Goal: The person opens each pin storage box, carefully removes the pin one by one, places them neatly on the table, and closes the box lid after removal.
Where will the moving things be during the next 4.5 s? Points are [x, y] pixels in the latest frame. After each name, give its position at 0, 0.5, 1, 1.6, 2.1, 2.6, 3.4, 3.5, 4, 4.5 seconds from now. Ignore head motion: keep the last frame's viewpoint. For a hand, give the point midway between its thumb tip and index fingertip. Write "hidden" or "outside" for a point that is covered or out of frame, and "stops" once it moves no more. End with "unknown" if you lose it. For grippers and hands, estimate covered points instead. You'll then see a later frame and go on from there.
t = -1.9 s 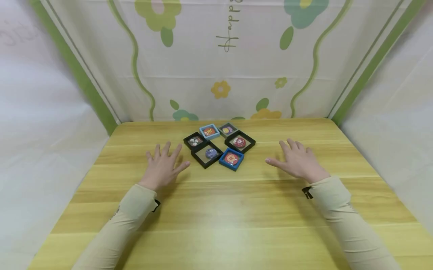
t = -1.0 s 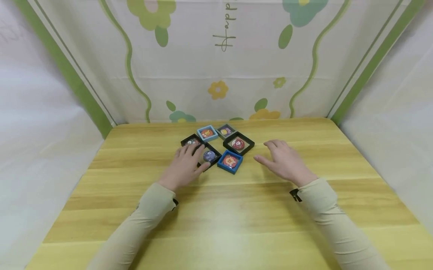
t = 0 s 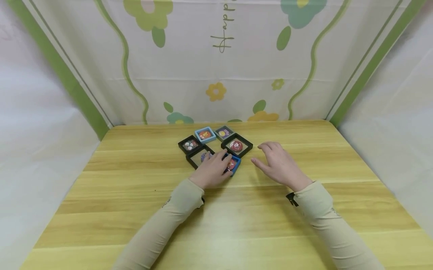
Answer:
dark blue pin storage box: [230, 164] [233, 168] [233, 173] [233, 173] [231, 174] [231, 173] [229, 159] [228, 157] [232, 154] [234, 156]
round red pin with orange cartoon: [231, 164] [234, 168] [234, 173] [233, 173] [232, 174] [232, 173] [228, 159] [227, 157] [230, 155] [231, 154]
left hand: [232, 164] [235, 173] [232, 180] [236, 174] [235, 177] [235, 175] [235, 154] [235, 153] [237, 148] [238, 147]
right hand: [256, 154] [256, 155] [257, 156] [258, 157] [257, 157] [257, 156] [252, 158] [250, 159] [241, 164] [239, 163]

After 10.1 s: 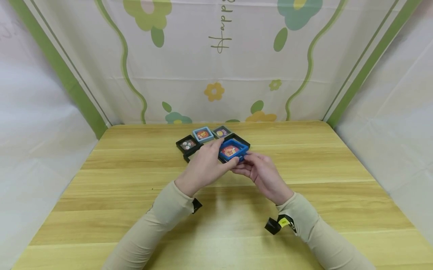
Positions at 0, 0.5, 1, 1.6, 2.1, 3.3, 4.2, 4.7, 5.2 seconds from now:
dark blue pin storage box: [233, 151] [232, 153] [228, 153] [229, 154] [231, 156] [229, 158] [223, 152] stops
round red pin with orange cartoon: [231, 151] [233, 154] [228, 156] [230, 159] [233, 162] [237, 166] [249, 154] [257, 149] [264, 152]
left hand: [231, 148] [230, 145] [224, 138] [226, 139] [231, 141] [231, 144] [224, 135] stops
right hand: [240, 155] [240, 155] [238, 159] [239, 154] [235, 159] [240, 165] [252, 155] [260, 150] [265, 153]

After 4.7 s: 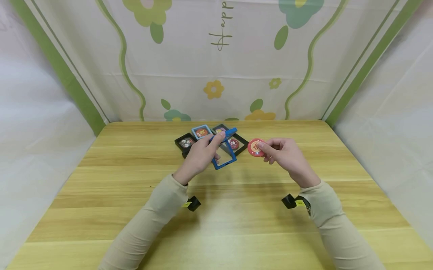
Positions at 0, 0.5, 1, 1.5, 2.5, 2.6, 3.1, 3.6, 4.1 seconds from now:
round red pin with orange cartoon: [256, 148] [263, 151] [275, 157] [276, 160] [272, 163] stops
right hand: [259, 149] [265, 151] [277, 157] [279, 159] stops

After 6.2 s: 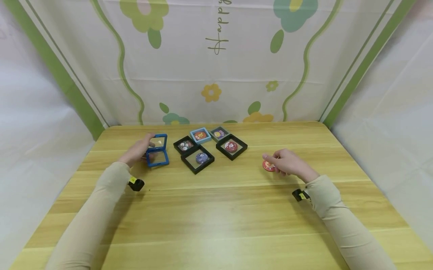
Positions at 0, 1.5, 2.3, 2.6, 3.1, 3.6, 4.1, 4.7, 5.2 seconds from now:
left hand: [152, 139] [154, 141] [156, 152] [157, 154] [158, 158] [157, 159] stops
right hand: [268, 162] [268, 164] [267, 167] stops

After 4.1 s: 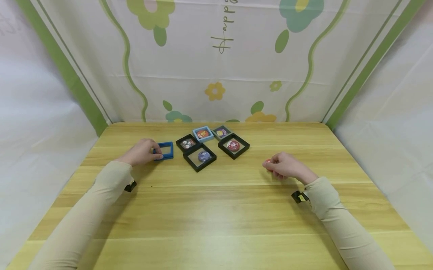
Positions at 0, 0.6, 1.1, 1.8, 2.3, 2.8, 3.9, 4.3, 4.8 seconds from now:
left hand: [160, 158] [159, 158] [159, 159] [159, 159] [158, 159] [160, 157] [194, 150] [199, 156] [201, 154]

